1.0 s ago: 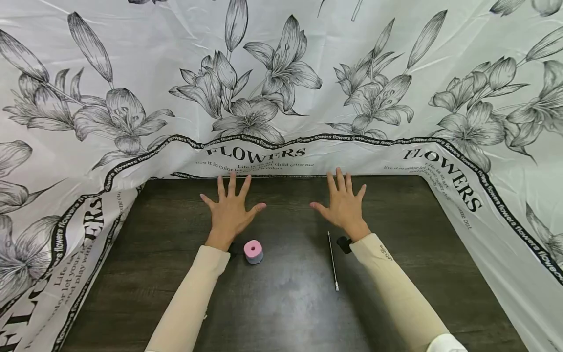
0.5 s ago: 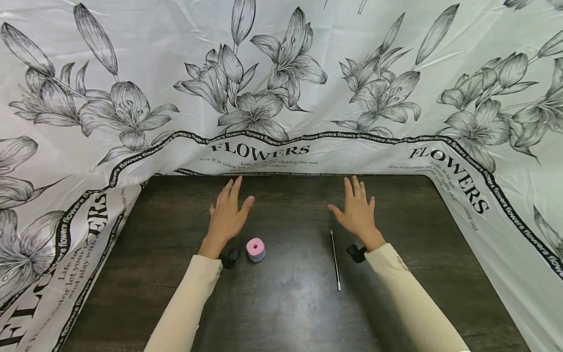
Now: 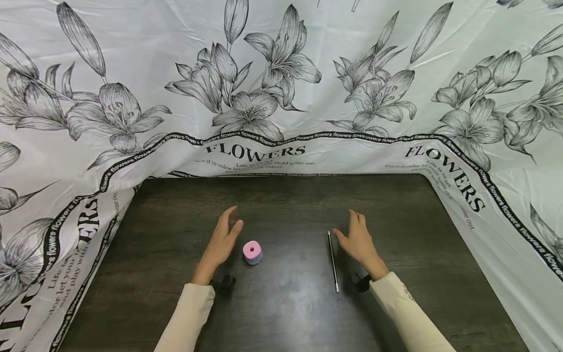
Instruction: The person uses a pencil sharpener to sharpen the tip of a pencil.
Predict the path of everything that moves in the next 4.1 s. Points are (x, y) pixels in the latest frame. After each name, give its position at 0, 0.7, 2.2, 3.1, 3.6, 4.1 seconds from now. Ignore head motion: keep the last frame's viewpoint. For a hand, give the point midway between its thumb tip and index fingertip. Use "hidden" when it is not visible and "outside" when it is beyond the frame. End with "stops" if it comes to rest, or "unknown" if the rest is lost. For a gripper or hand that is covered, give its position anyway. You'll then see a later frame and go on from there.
blue and pink pencil sharpener: (252, 253) (253, 252) (245, 244) (257, 229) (265, 229) (272, 232)
black pencil: (333, 261) (333, 261) (342, 245) (323, 226) (312, 228) (302, 231)
left hand: (232, 213) (246, 249) (242, 244) (252, 230) (259, 229) (266, 231)
right hand: (337, 220) (327, 250) (339, 249) (317, 229) (304, 230) (295, 234)

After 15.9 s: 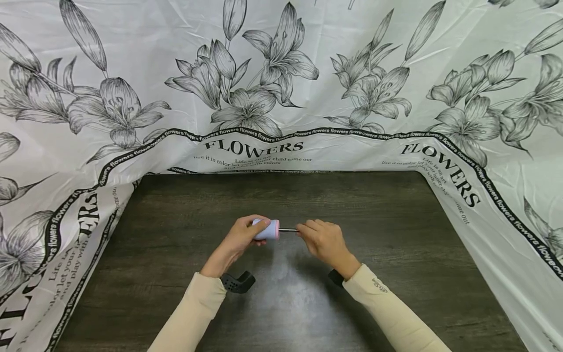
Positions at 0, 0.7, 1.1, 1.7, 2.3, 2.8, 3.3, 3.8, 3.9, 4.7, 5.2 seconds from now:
left hand: (264, 223) (270, 235) (266, 227) (262, 230) (269, 238) (262, 228) (260, 228) (263, 229) stops
right hand: (289, 232) (292, 237) (296, 232) (291, 232) (293, 243) (292, 235) (291, 230) (288, 234) (288, 236) (290, 230) (291, 231)

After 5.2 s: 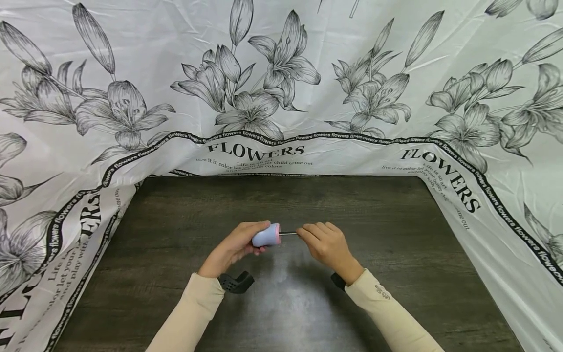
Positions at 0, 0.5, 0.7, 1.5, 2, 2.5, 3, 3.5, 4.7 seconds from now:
left hand: (265, 228) (270, 236) (274, 239) (263, 232) (271, 237) (269, 239) (263, 233) stops
right hand: (292, 233) (292, 239) (294, 241) (292, 230) (293, 237) (293, 245) (294, 235) stops

